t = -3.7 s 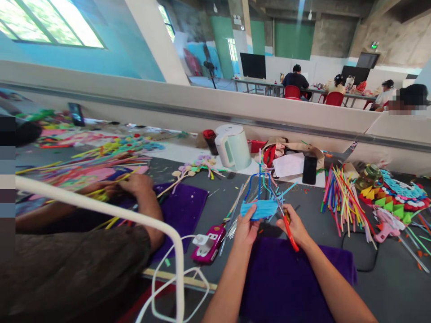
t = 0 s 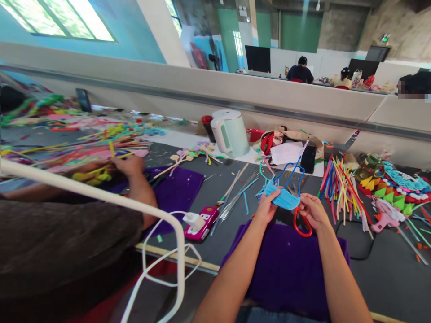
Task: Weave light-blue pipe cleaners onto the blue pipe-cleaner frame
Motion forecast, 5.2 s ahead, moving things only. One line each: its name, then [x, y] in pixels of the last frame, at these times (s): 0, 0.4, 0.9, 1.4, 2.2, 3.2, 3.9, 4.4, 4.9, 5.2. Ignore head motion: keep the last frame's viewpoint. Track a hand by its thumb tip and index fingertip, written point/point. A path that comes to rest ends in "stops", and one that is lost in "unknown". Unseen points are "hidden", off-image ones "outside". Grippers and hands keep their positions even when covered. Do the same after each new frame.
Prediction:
blue pipe-cleaner frame with light-blue weave: [286, 188] [287, 189] [286, 187] [287, 196] [291, 178] [295, 188] [305, 189] [313, 198] [307, 200] [308, 200]
left hand: [281, 191]/[282, 188] [281, 191]/[282, 189] [280, 191]/[281, 188] [280, 192]/[279, 183] [260, 182]/[273, 179] [295, 204]/[291, 189] [298, 211]/[297, 193] [301, 223]/[307, 202] [293, 202]/[299, 194] [292, 199]/[298, 193]
right hand: [301, 198]/[300, 199] [301, 198]/[300, 199] [304, 195]/[301, 195] [309, 194]/[305, 196] [299, 200]/[299, 197] [308, 193]/[304, 193] [332, 187]/[327, 184] [317, 181]/[316, 177] [306, 178]/[308, 181] [304, 177]/[306, 180]

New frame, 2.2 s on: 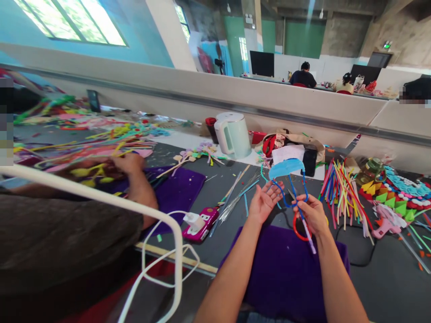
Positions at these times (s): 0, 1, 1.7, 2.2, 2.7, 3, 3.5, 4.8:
blue pipe-cleaner frame with light-blue weave: [291, 180] [295, 191] [305, 191] [313, 201] [307, 203] [308, 203] [309, 203] [290, 177]
left hand: [261, 184]/[273, 182] [294, 207]/[291, 191] [297, 213]/[297, 196] [300, 226]/[307, 205] [293, 204]/[299, 197] [292, 202]/[298, 196] [294, 207]/[299, 196] [290, 201]/[293, 198]
right hand: [299, 203]/[299, 200] [308, 196]/[304, 196] [332, 191]/[327, 187] [318, 184]/[316, 180] [306, 181]/[308, 184] [305, 179]/[307, 183] [305, 179]/[307, 183] [326, 168]/[325, 164]

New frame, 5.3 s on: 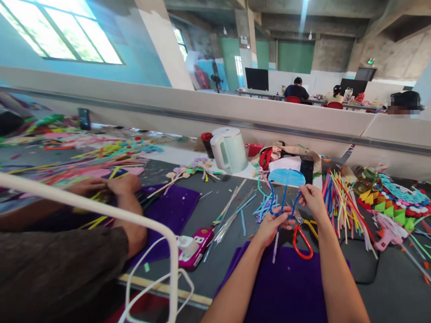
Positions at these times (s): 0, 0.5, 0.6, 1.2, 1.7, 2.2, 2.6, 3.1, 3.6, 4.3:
blue pipe-cleaner frame with light-blue weave: [286, 189] [285, 189] [285, 189] [286, 183] [274, 180] [292, 186] [294, 192] stops
left hand: [289, 215]/[290, 210] [290, 215]/[290, 212] [290, 215]/[290, 212] [282, 209]/[283, 204] [278, 208]/[276, 203] [286, 216]/[286, 211] [290, 218]/[290, 212] [287, 214]/[285, 218] [281, 210]/[285, 208] [290, 218]/[289, 214]
right hand: [301, 186]/[299, 193] [298, 188]/[297, 196] [298, 188]/[297, 195] [293, 194]/[297, 200] [284, 203]/[284, 200] [288, 216]/[288, 214] [294, 216]/[293, 218] stops

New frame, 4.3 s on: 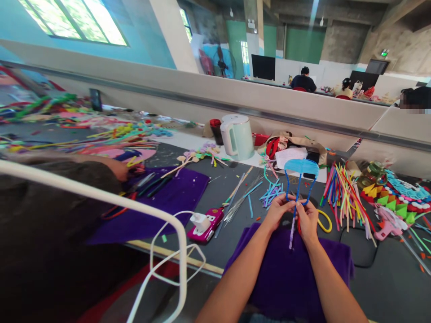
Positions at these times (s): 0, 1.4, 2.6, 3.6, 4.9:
right hand: [299, 203]/[296, 205] [298, 204]/[296, 206] [296, 203]/[295, 204] [305, 199]/[302, 202] [309, 200]/[309, 196]

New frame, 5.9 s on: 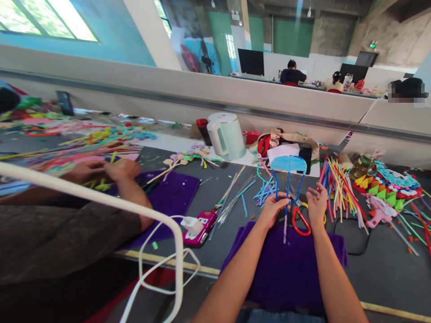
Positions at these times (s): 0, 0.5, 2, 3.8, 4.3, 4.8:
blue pipe-cleaner frame with light-blue weave: [289, 176] [288, 178] [309, 204] [279, 209] stops
left hand: [290, 200]/[289, 197] [290, 202]/[290, 199] [299, 217]/[299, 211] [277, 218]/[275, 209] stops
right hand: [311, 192]/[314, 187] [294, 196]/[292, 195] [330, 216]/[325, 213] [341, 190]/[339, 190] unknown

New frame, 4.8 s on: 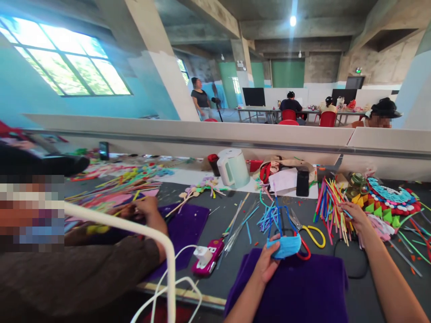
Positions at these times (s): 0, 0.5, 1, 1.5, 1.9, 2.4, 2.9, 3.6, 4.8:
blue pipe-cleaner frame with light-blue weave: [282, 235] [284, 234] [286, 232] [291, 233] [289, 231] [292, 238] [293, 247] [294, 267] [295, 265]
long light-blue pipe cleaner: hidden [388, 204] [367, 229] [325, 230] [333, 224] [323, 230] [307, 242] [312, 265] [314, 264]
left hand: [280, 243]/[279, 235] [281, 242]/[280, 234] [284, 241]/[283, 234] [285, 238]/[287, 234] [288, 240]/[286, 231] [287, 243]/[282, 227] [285, 251]/[278, 235] [289, 277]/[276, 261] [285, 275]/[276, 249]

